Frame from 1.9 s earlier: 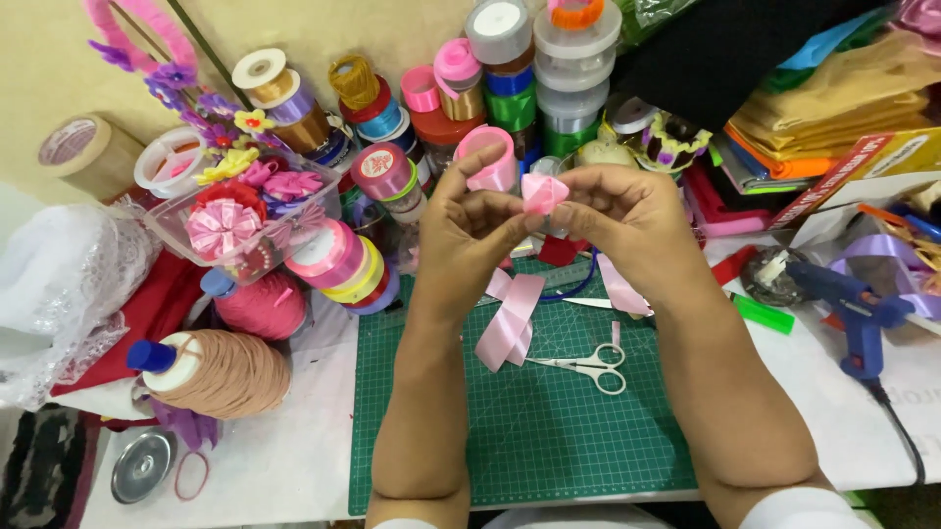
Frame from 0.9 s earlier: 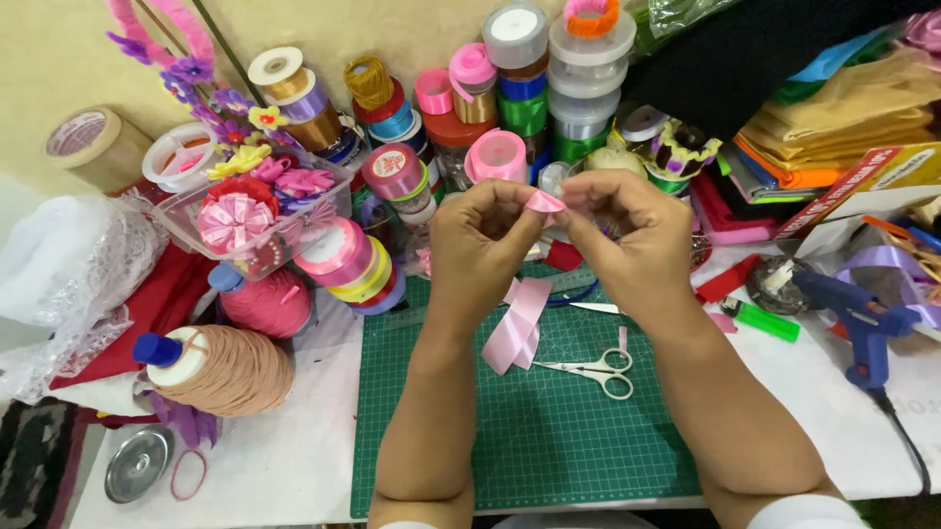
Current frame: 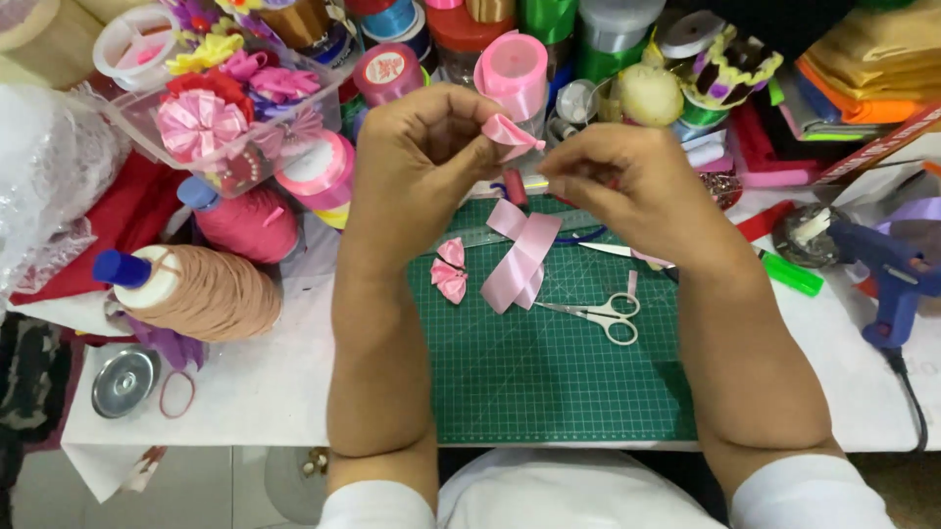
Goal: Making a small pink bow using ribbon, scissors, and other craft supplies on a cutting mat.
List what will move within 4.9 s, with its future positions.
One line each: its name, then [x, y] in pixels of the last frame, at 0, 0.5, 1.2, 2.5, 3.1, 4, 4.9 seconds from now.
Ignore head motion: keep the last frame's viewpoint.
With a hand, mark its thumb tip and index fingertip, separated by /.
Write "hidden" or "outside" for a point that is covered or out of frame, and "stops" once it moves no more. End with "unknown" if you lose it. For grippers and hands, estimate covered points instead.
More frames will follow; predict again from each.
folded pink ribbon petal: [510, 137] [440, 293] [475, 288] [467, 280] [453, 282] stops
pink satin ribbon strip: [520, 262] [520, 262] [526, 260] [556, 212] [556, 212] [556, 212] [552, 232]
pink satin ribbon strip: [512, 226] [512, 226] [495, 197] [517, 200] stops
left hand: [512, 134]/[508, 127] [434, 293]/[433, 273] [463, 295]/[459, 285] [461, 280]/[465, 232] [464, 285]/[453, 240] [473, 288]/[442, 240] [521, 281]/[509, 234]
right hand: [552, 180]/[539, 172] [491, 260]/[480, 255] [526, 250]/[519, 250] [479, 296]/[480, 287] [485, 240]/[474, 224] [466, 246]/[458, 232] [581, 217]/[572, 204]

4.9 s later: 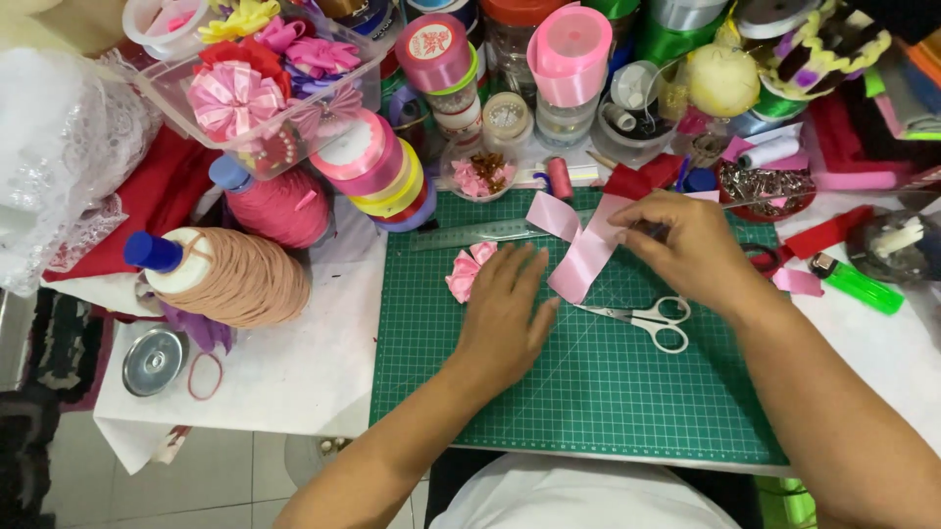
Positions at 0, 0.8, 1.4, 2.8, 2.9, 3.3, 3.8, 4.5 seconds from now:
pink satin ribbon strip: [591, 250] [635, 220] [667, 227] [634, 237] [633, 237] [642, 240] [636, 271] [647, 179]
pink satin ribbon strip: [554, 216] [620, 217] [618, 247] [649, 305] stops
left hand: [554, 298]/[543, 249] [628, 241]/[605, 183] [617, 238]/[605, 208] [627, 234]/[621, 226] [626, 232]/[620, 225] [602, 221]/[599, 183] [606, 281]/[619, 238] [609, 160]/[621, 49]
right hand: [621, 234]/[612, 220] [636, 232]/[643, 193] [657, 235]/[673, 184] [636, 242]/[663, 195] [640, 241]/[652, 211] [657, 252]/[661, 221] [644, 285]/[638, 257] [668, 146]/[653, 141]

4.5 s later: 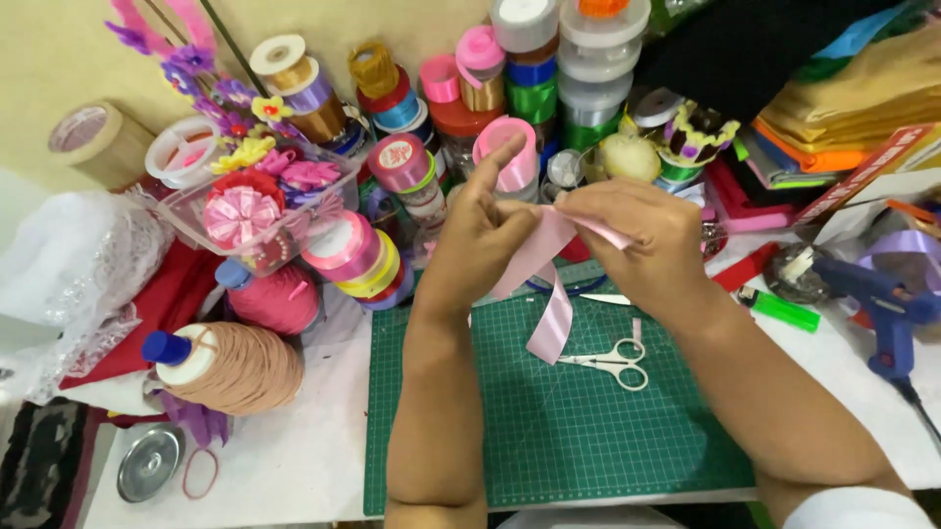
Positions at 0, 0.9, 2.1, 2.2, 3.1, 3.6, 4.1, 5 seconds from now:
pink satin ribbon strip: [551, 232] [527, 235] [531, 237] [535, 236] [568, 239] [566, 239] [559, 280] [566, 246]
left hand: [531, 222]/[525, 142] [511, 221]/[503, 137] [540, 221]/[497, 126] [536, 216]/[488, 124] [554, 218]/[540, 137] [547, 223]/[551, 146] [569, 258]/[576, 169] [555, 227]/[565, 221]
right hand: [565, 207]/[551, 205] [557, 232]/[538, 228] [556, 253]/[537, 237] [555, 273]/[537, 234] [563, 218]/[573, 227] [565, 230]/[568, 233] [583, 260]/[585, 263] [590, 203]/[579, 195]

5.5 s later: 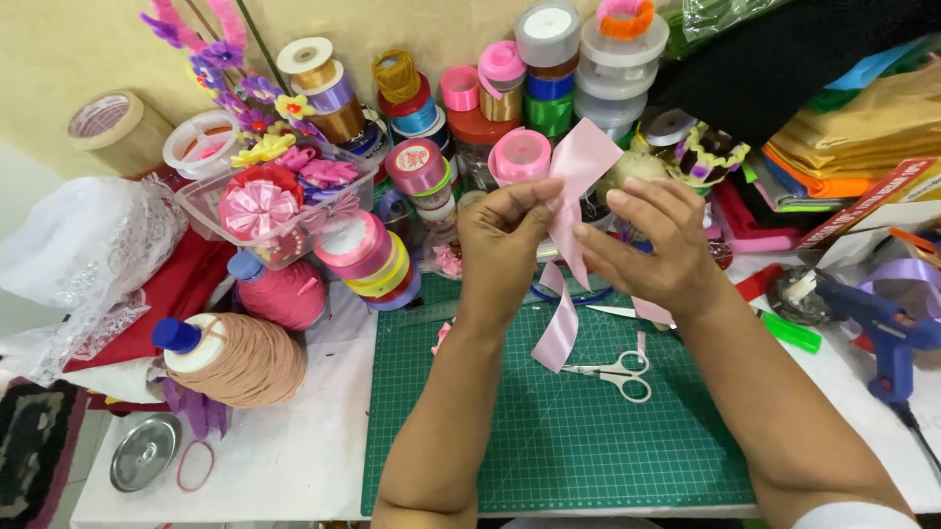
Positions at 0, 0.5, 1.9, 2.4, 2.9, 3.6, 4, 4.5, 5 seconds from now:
pink satin ribbon strip: [570, 198] [597, 220] [628, 191] [629, 190] [632, 195] [660, 187] [670, 187] [670, 187] [647, 205]
left hand: [561, 197]/[560, 176] [582, 206]/[583, 185] [589, 220]/[600, 185] [595, 222]/[607, 191] [586, 236]/[609, 204] [614, 232]/[618, 205] [633, 232]/[622, 216] [629, 238]/[626, 220] [620, 237]/[583, 170]
right hand: [577, 244]/[575, 231] [599, 274]/[607, 234] [605, 204]/[618, 201] [607, 202]/[624, 191] [603, 209]/[620, 212] [626, 192]/[642, 192] [640, 202]/[657, 207] [648, 204]/[663, 205] [613, 219]/[624, 219]

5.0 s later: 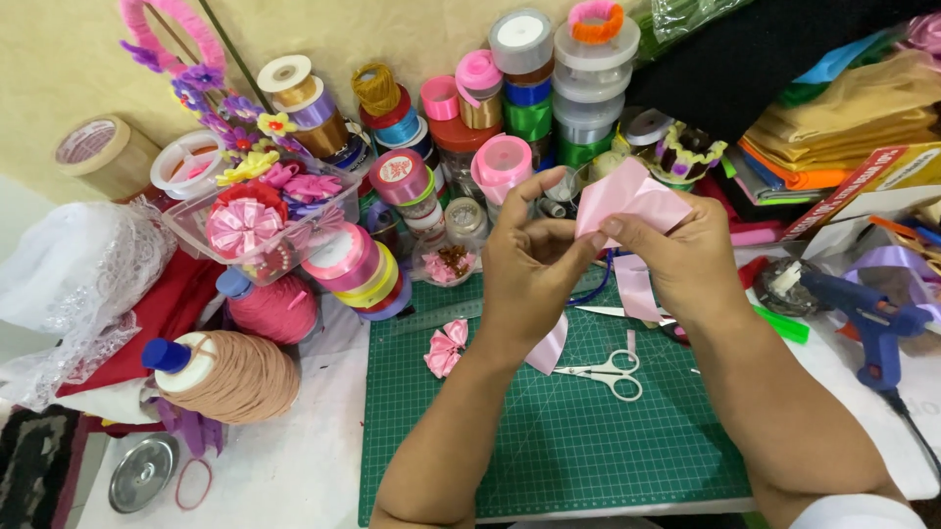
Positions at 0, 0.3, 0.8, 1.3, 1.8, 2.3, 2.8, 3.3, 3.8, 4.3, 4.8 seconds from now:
pink satin ribbon strip: [625, 204] [608, 196] [601, 196] [616, 219] [634, 208] [616, 211] [594, 251] [588, 285] [577, 268] [600, 236] [597, 234]
left hand: [599, 237]/[560, 173] [584, 220]/[533, 171] [586, 223]/[529, 169] [589, 237]/[529, 167] [600, 230]/[535, 161] [587, 229]/[518, 163] [576, 242]/[519, 156] [577, 270]/[552, 175] [556, 258]/[517, 160] [582, 228]/[517, 154] [585, 222]/[505, 154]
right hand: [593, 220]/[604, 219] [574, 237]/[586, 217] [588, 222]/[585, 232] [589, 236]/[600, 233] [603, 219]/[612, 214] [592, 221]/[601, 218] [627, 216]/[630, 177] [585, 259]/[591, 267] [584, 265]/[572, 236] [589, 237]/[585, 224] [604, 209]/[612, 198]

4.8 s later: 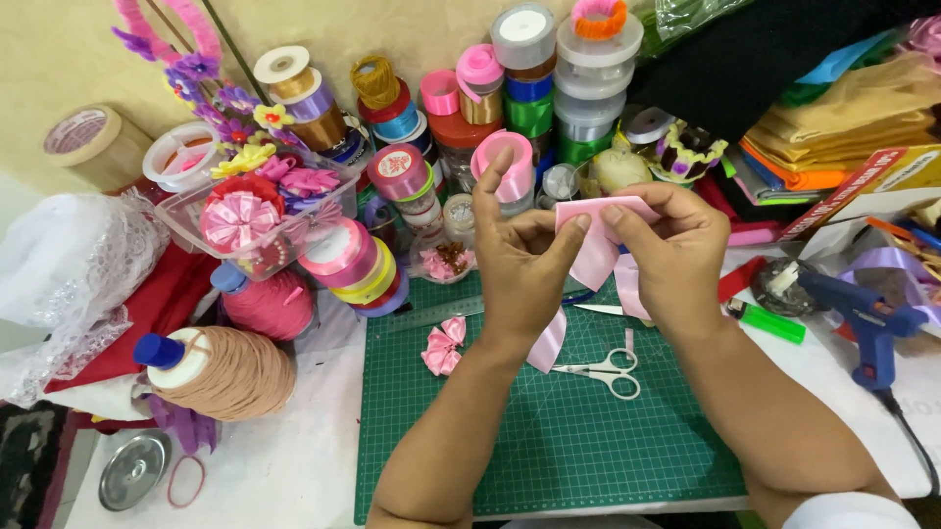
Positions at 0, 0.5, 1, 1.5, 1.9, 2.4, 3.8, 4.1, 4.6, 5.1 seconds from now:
pink satin ribbon strip: [598, 232] [587, 239] [579, 233] [569, 225] [565, 232] [568, 235] [580, 252] stops
left hand: [586, 220]/[506, 151] [586, 223]/[509, 159] [583, 219]/[502, 156] [583, 223]/[501, 153] [560, 221]/[479, 149] [572, 224]/[487, 142] [589, 253]/[515, 147] [591, 259]/[519, 148] stops
right hand: [605, 207]/[614, 196] [605, 211]/[602, 223] [604, 215]/[585, 219] [597, 227]/[576, 211] [620, 215]/[597, 184] [584, 244]/[588, 217] [592, 240]/[587, 227] [595, 239]/[593, 233] [596, 241]/[591, 237] [589, 238]/[587, 239]

